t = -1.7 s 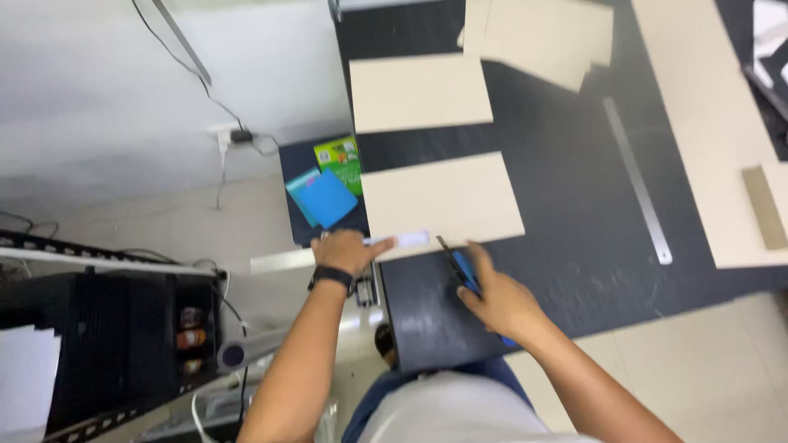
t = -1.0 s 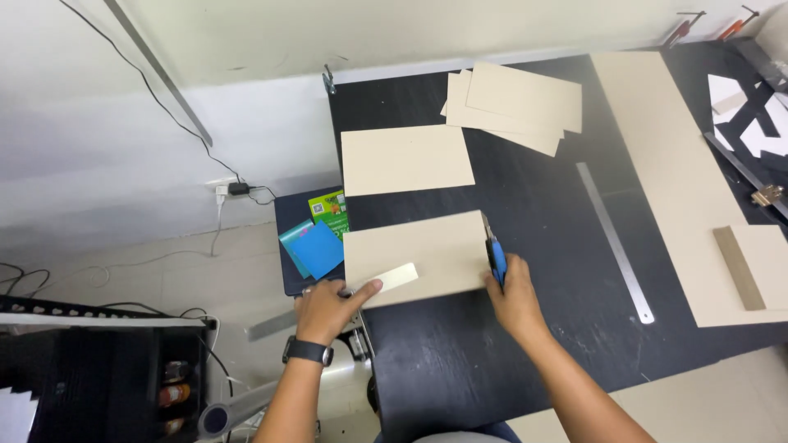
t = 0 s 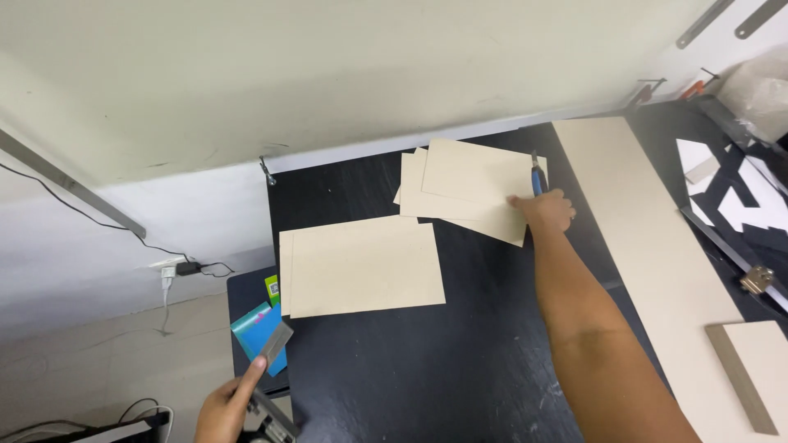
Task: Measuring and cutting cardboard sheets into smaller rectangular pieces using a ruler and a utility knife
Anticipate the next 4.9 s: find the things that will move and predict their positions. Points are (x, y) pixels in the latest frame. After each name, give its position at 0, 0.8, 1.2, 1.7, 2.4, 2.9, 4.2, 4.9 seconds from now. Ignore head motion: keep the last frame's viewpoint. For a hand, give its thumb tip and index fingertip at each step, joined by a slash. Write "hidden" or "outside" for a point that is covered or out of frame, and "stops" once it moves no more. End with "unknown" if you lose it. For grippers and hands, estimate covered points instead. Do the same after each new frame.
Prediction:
metal ruler with square guide: (250, 381) outside outside (251, 410) (245, 418) (245, 417) (250, 414) outside
blue utility knife: (538, 182) (604, 362) (507, 402) (496, 394) (480, 393) (464, 396) (378, 442) (395, 425)
rectangular beige cardboard sheet: (483, 174) (469, 333) (380, 429) (383, 415) (378, 417) (370, 429) stops
left hand: (263, 355)/(231, 400) (251, 434)/outside (298, 434)/(268, 432) (312, 396)/(278, 408) (308, 399)/(273, 425) (311, 399)/(273, 420) (312, 399)/(278, 398) outside
right hand: (508, 198)/(555, 199) (565, 373)/(585, 362) (480, 424)/(495, 414) (476, 419)/(490, 411) (470, 415)/(482, 402) (456, 418)/(475, 399) outside/(376, 413) (387, 434)/(396, 392)

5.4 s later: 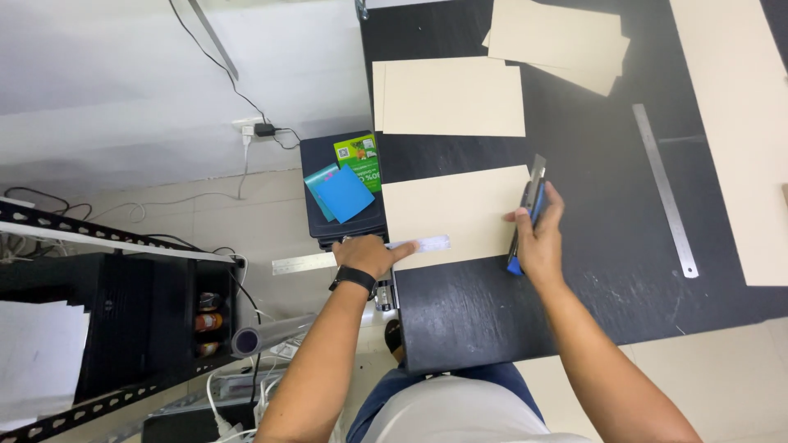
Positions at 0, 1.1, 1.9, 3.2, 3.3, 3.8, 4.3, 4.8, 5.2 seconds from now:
metal ruler with square guide: (361, 255) (360, 254) (368, 289) (354, 215) (363, 216) (346, 191) (357, 181) stops
blue utility knife: (529, 209) (471, 287) (479, 194) (541, 201) (543, 193) (526, 181) (539, 171) (521, 174) (457, 199)
rectangular beige cardboard sheet: (461, 217) (462, 215) (472, 244) (450, 201) (456, 203) stops
left hand: (419, 246)/(382, 254) (418, 241)/(381, 253) (415, 274)/(390, 273) (408, 198)/(373, 205) (418, 201)/(382, 210) (401, 175)/(366, 185) (411, 174)/(377, 186) (412, 175)/(375, 193) (412, 174)/(375, 192)
right hand: (522, 209)/(547, 185) (469, 292)/(465, 262) (485, 229)/(487, 197) (520, 212)/(539, 212) (525, 206)/(546, 204) (504, 207)/(530, 185) (511, 202)/(537, 182) (507, 186)/(527, 181) (458, 215)/(463, 185)

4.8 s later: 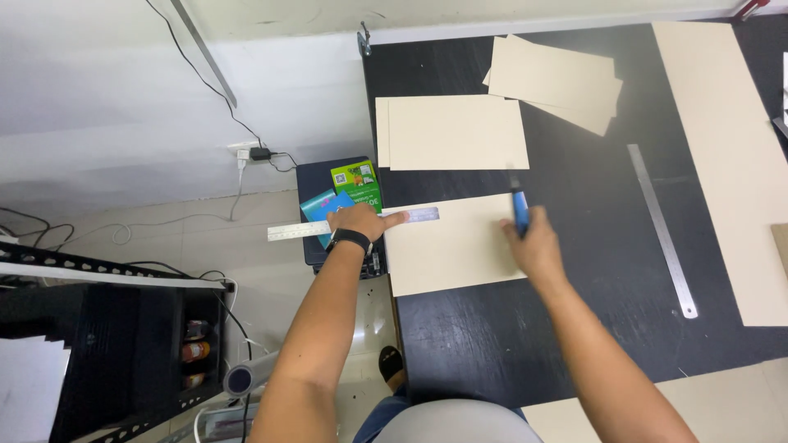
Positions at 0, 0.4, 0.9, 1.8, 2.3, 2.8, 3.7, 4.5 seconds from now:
metal ruler with square guide: (353, 224) (353, 223) (353, 223) (362, 275) (361, 281) (363, 282) (365, 282) (380, 288)
blue utility knife: (520, 212) (458, 238) (457, 243) (491, 242) (529, 237) (492, 284) (476, 315) (544, 252)
left hand: (412, 215)/(374, 230) (412, 214)/(373, 229) (413, 212)/(374, 227) (424, 267)/(384, 275) (422, 274)/(381, 281) (423, 273)/(384, 281) (427, 270)/(387, 278) (431, 269)/(400, 261)
right hand: (506, 224)/(525, 218) (459, 255)/(463, 224) (456, 247)/(455, 221) (481, 249)/(494, 220) (520, 239)/(544, 212) (485, 302)/(495, 270) (479, 324)/(474, 288) (532, 269)/(547, 258)

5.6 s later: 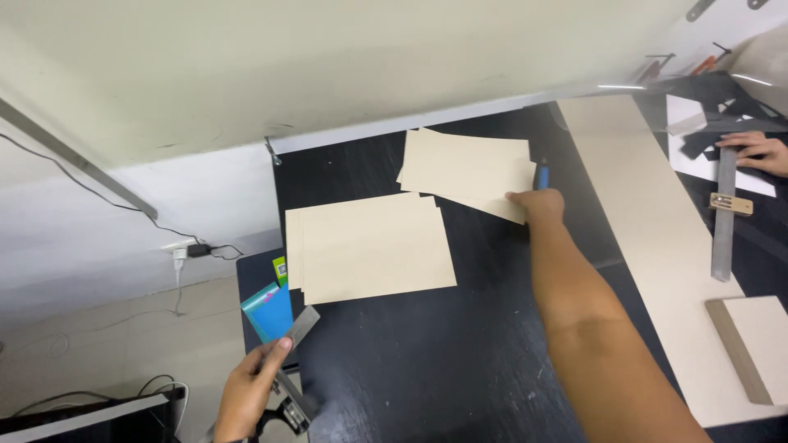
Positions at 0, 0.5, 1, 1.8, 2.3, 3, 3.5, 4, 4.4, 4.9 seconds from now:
metal ruler with square guide: (272, 357) (256, 433) (263, 432) (265, 402) (263, 403) (265, 400) (268, 398) (263, 405) outside outside
blue utility knife: (542, 182) (609, 311) (520, 421) (504, 411) (495, 395) (378, 411) (390, 402) (406, 355) (409, 357) (529, 393)
rectangular beige cardboard sheet: (469, 170) (488, 262) (400, 419) (393, 412) (391, 406) (391, 414) (391, 414) (388, 405) (406, 423) (452, 378)
left hand: (287, 335)/(286, 344) (272, 411)/(275, 426) (317, 409)/(295, 414) (327, 391)/(293, 380) (329, 393)/(295, 380) (329, 389)/(298, 386) (332, 386)/(300, 382) (324, 395)/(294, 391) outside outside/(261, 432)
right hand: (506, 194)/(537, 204) (571, 309)/(583, 285) (489, 427)/(498, 404) (479, 425)/(493, 402) (478, 418)/(498, 400) (379, 431)/(381, 398) (390, 409)/(386, 381) (407, 380)/(420, 359) (420, 405)/(417, 356) (497, 408)/(513, 388)

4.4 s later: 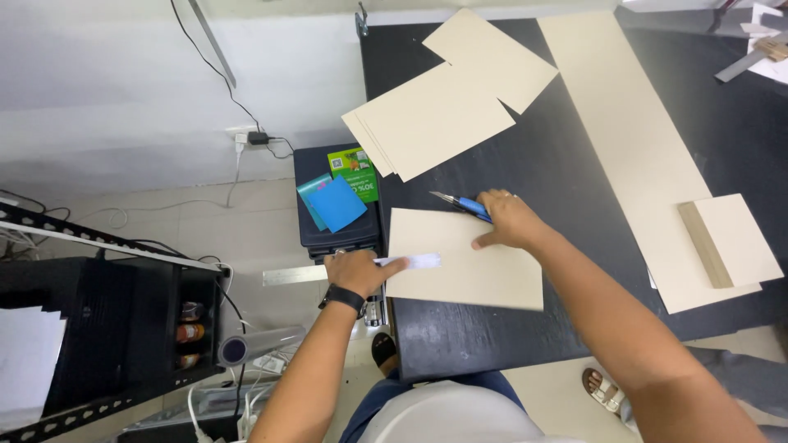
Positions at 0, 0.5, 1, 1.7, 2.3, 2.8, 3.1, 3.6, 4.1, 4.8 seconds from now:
metal ruler with square guide: (351, 269) (325, 263) (343, 240) (341, 256) (356, 262) (352, 257) (352, 256) (352, 257) (350, 258) (348, 300)
blue utility knife: (473, 208) (585, 231) (506, 260) (479, 173) (523, 228) (514, 228) (512, 231) (455, 274) (456, 286) (406, 214)
rectangular beige cardboard sheet: (465, 258) (517, 215) (461, 238) (469, 236) (452, 231) stops
left hand: (413, 262)/(377, 263) (379, 244)/(343, 248) (396, 223)/(359, 226) (401, 249)/(363, 247) (414, 253)/(380, 259) (411, 247)/(375, 256) (410, 246)/(374, 255) (409, 245)/(377, 255) (407, 246)/(374, 255) (392, 287)/(370, 308)
right hand: (478, 248)/(480, 209) (554, 242)/(569, 230) (475, 272)/(491, 266) (487, 204)/(481, 179) (510, 247)/(529, 237) (502, 246)/(519, 236) (505, 243)/(520, 238) (455, 292)/(459, 263) (459, 296)/(457, 266) (422, 223)/(399, 201)

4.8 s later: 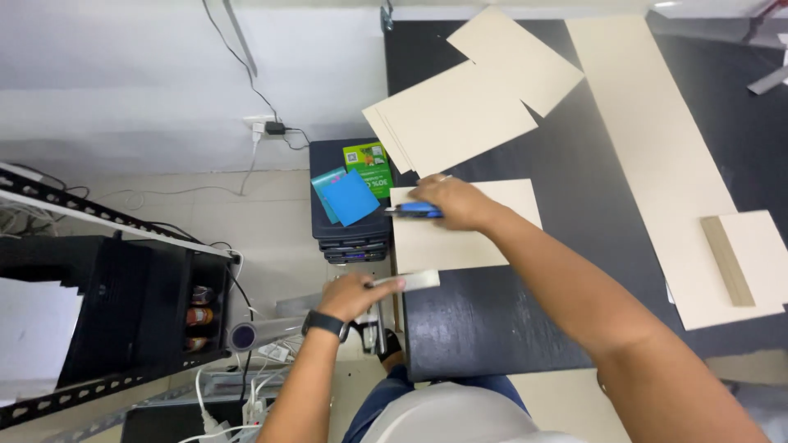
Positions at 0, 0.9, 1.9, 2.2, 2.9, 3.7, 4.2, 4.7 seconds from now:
metal ruler with square guide: (358, 293) (346, 322) (376, 307) (382, 296) (356, 235) (370, 202) (370, 193) (368, 210)
blue utility knife: (420, 210) (429, 174) (449, 209) (465, 203) (545, 266) (520, 198) (533, 175) (535, 182)
rectangular beige cardboard sheet: (465, 226) (470, 225) (472, 258) (479, 274) (484, 225) (467, 222) stops
left hand: (403, 283)/(380, 302) (376, 304)/(368, 322) (401, 289)/(405, 286) (411, 280)/(418, 273) (403, 220)/(375, 231) (426, 199)/(389, 203) (425, 190)/(389, 192) (424, 207)/(391, 211)
right hand: (436, 220)/(414, 197) (449, 211)/(443, 180) (453, 256)/(454, 213) (462, 248)/(460, 216) (510, 256)/(527, 260) (508, 225)/(524, 206) (511, 208)/(543, 186) (513, 219)/(538, 192)

